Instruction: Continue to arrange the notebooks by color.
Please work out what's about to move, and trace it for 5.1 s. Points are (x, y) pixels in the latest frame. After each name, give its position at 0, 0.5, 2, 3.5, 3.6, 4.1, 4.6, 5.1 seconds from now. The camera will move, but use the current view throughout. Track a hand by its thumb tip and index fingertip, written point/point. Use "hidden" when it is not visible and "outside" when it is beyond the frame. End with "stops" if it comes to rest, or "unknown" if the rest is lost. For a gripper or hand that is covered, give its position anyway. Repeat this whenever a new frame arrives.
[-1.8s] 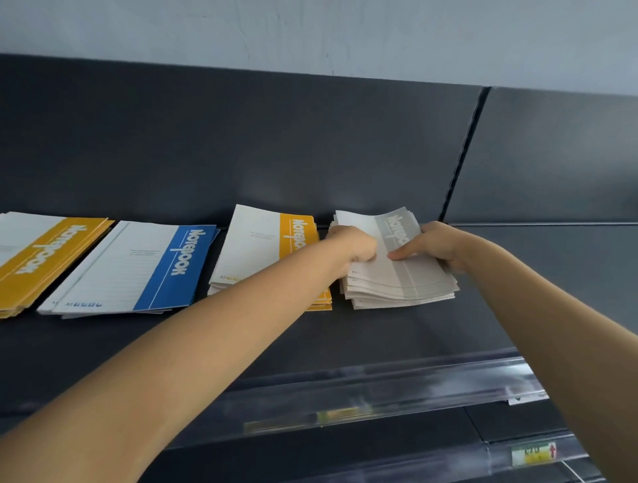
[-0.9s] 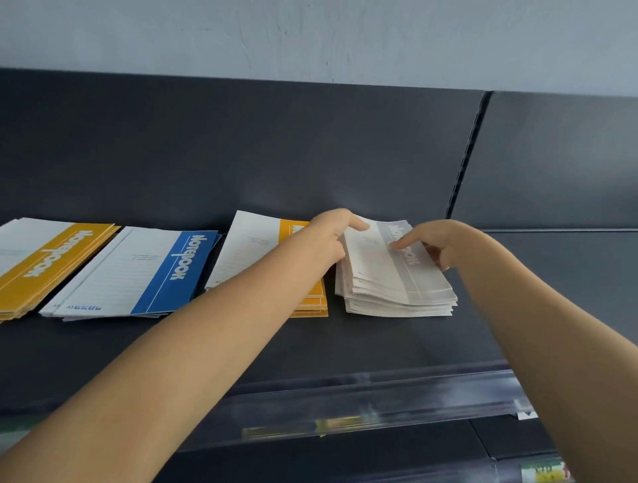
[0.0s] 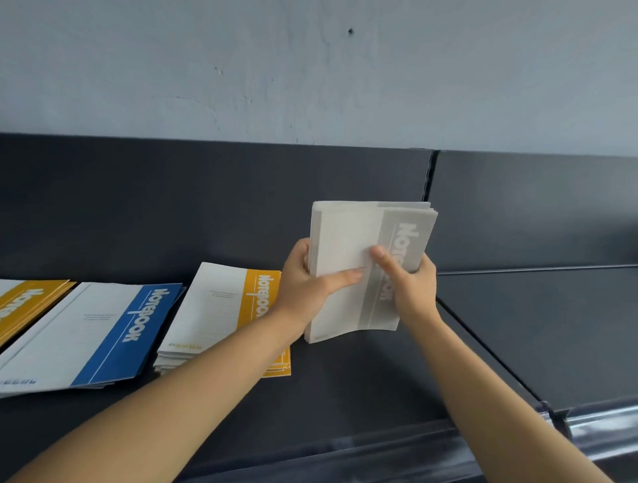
thick stack of gray-and-white notebooks: (366, 269) (364, 264) (370, 265) (388, 312) stops
thick stack of yellow-and-white notebooks: (227, 314) (227, 314) (227, 314) (232, 298) (230, 270) (226, 252) stops
left hand: (362, 270)/(335, 242) (345, 273)/(329, 235) (348, 266)/(328, 248) (230, 279)/(236, 272) (225, 263)/(230, 243) (228, 265)/(222, 227) (230, 258)/(219, 235) (224, 256)/(206, 227)
right hand: (368, 247)/(382, 246) (362, 258)/(382, 246) (372, 258)/(378, 261) (236, 254)/(274, 280) (244, 228)/(288, 254) (250, 225)/(275, 219) (231, 242)/(262, 229) (234, 246)/(268, 226)

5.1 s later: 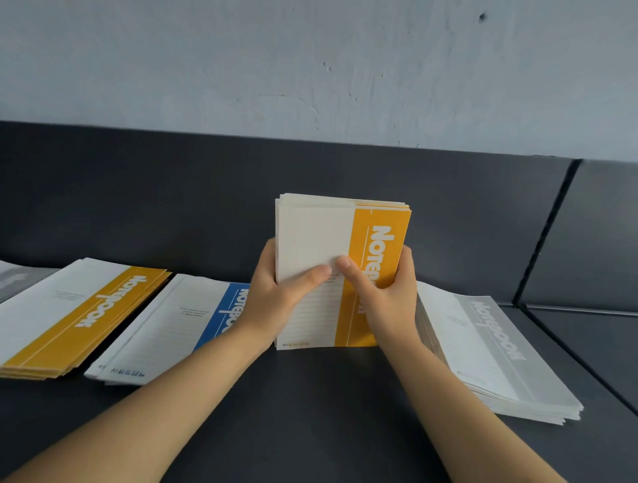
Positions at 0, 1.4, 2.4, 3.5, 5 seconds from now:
thick stack of yellow-and-white notebooks: (339, 272) (332, 271) (361, 332) (404, 328) (404, 328)
stack of blue-and-white notebooks: (174, 327) (174, 327) (174, 327) (207, 333) (205, 263)
left hand: (329, 268)/(306, 234) (329, 286)/(313, 249) (347, 321)/(343, 317) (194, 311)/(190, 303) (194, 254)/(196, 246)
right hand: (342, 259)/(372, 237) (335, 268)/(356, 248) (376, 295)/(389, 300) (230, 309)/(253, 316) (203, 262)/(242, 255)

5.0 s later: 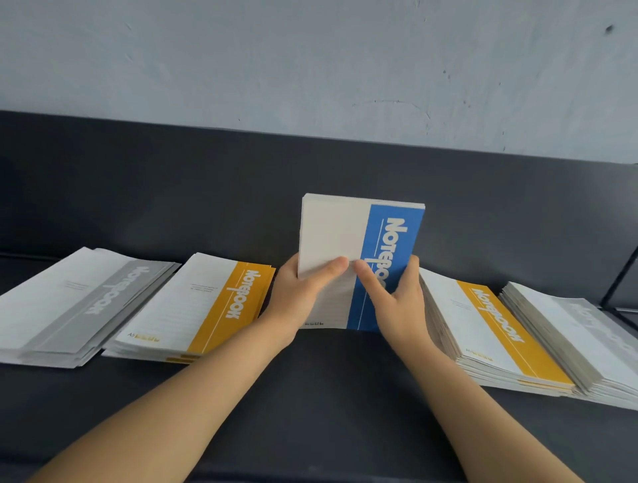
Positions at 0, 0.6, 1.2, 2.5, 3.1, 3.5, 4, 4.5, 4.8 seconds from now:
stack of blue-and-white notebooks: (357, 263) (361, 321) (372, 324) stops
stack of yellow-and-white notebooks: (196, 307) (196, 307) (196, 307) (215, 311) (223, 308) (229, 243) (223, 254) stops
left hand: (348, 254)/(333, 246) (350, 307)/(333, 289) (252, 269)/(232, 250) (217, 277)/(186, 273) (224, 271)/(212, 282) (221, 250)/(221, 226) (220, 235)/(224, 210) (199, 214)/(217, 217) (196, 217)/(214, 222)
right hand: (357, 262)/(383, 256) (361, 282)/(375, 258) (292, 296)/(299, 293) (232, 272)/(236, 277) (239, 272)/(246, 279) (260, 222)/(290, 224) (239, 227)/(268, 213) (239, 230)/(258, 224) (240, 233)/(263, 224)

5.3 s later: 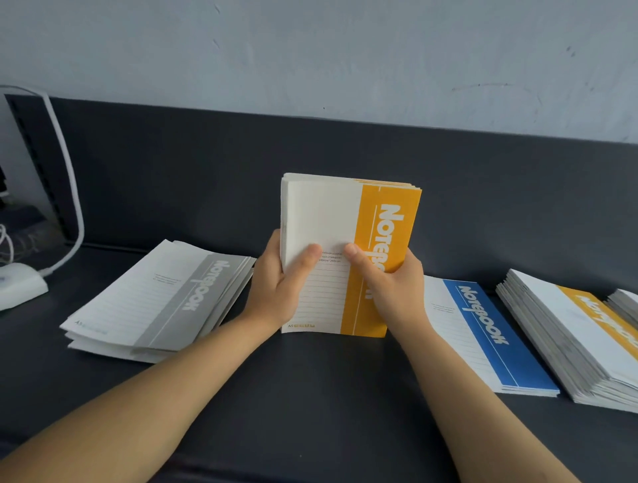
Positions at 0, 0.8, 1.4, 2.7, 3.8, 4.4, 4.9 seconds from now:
stack of yellow-and-white notebooks: (345, 256) (345, 315) (337, 315) (337, 315) (337, 315) (337, 315) (344, 315)
stack of gray-and-white notebooks: (161, 300) (161, 300) (168, 304) (169, 239) (232, 263) (232, 299) (241, 300)
left hand: (318, 246)/(313, 229) (331, 278)/(304, 281) (194, 276)/(153, 254) (205, 231)/(197, 200) (226, 245)/(230, 243) (237, 265)/(218, 260) (239, 284)/(219, 250)
right hand: (349, 247)/(360, 241) (348, 280)/(371, 260) (206, 300)/(225, 310) (213, 208)/(250, 198) (249, 238)/(276, 228) (339, 274)/(364, 291) (354, 294)/(383, 289)

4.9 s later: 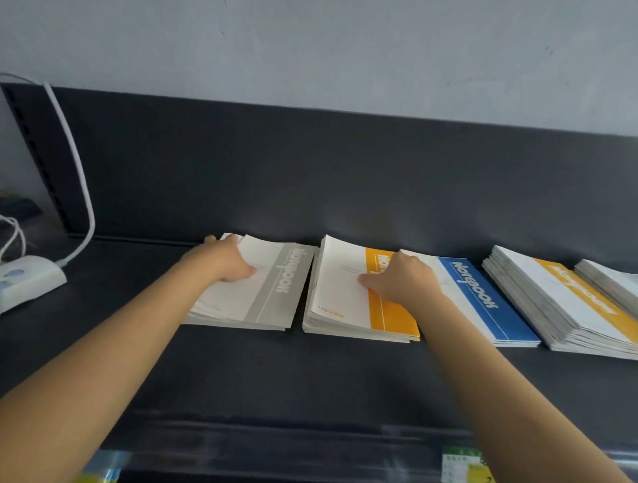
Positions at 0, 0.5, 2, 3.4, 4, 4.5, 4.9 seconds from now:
stack of blue-and-white notebooks: (471, 297) (471, 297) (471, 297) (471, 297) (471, 297) (474, 310) (367, 285)
stack of yellow-and-white notebooks: (359, 290) (355, 290) (381, 260) (537, 237) (517, 246) (512, 245) (477, 281)
stack of gray-and-white notebooks: (254, 283) (249, 279) (211, 268) stops
left hand: (255, 267)/(231, 237) (266, 261)/(212, 250) (363, 255)/(364, 254) (469, 299)/(434, 275) (442, 277)/(419, 273) (463, 291)/(461, 281) (363, 280)/(351, 269)
right hand: (362, 272)/(386, 267) (335, 263)/(366, 272) (376, 245)/(408, 246) (550, 226)/(539, 221) (531, 235)/(522, 231) (528, 235)/(521, 233) (486, 264)/(482, 257)

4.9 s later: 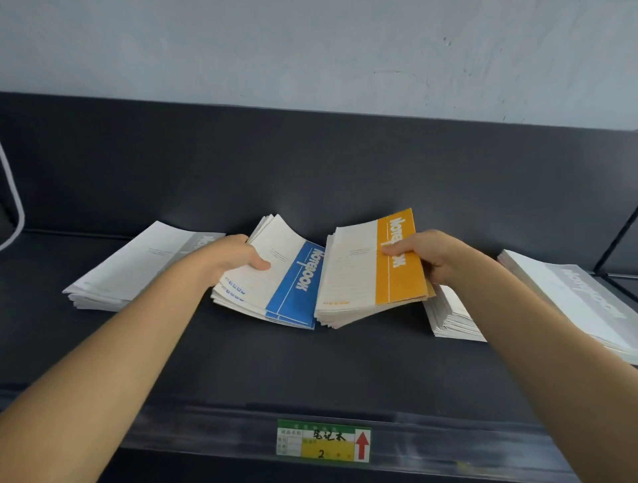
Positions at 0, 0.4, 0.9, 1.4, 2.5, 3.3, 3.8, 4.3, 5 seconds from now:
thick stack of gray-and-white notebooks: (576, 302) (576, 302) (576, 302) (576, 302) (550, 294) (563, 218) (428, 236) (438, 275) (416, 244)
thick stack of yellow-and-white notebooks: (454, 315) (454, 315) (454, 315) (454, 315) (454, 315) (454, 315) (454, 315) (501, 299) (520, 298)
stack of yellow-and-white notebooks: (372, 269) (368, 282) (378, 293) stops
left hand: (268, 269)/(263, 259) (256, 270)/(253, 262) (323, 253)/(301, 245) (376, 280)/(353, 249) (573, 307)/(539, 310) (631, 251)/(602, 220) (462, 238)/(453, 244) (461, 268)/(462, 276) (431, 238)/(435, 248)
right hand: (380, 253)/(387, 246) (366, 270)/(383, 260) (374, 244)/(384, 249) (557, 274)/(580, 282) (599, 301)/(590, 301) outside/(624, 227) (527, 290)/(522, 302) (514, 288)/(512, 291) (547, 306)/(548, 305)

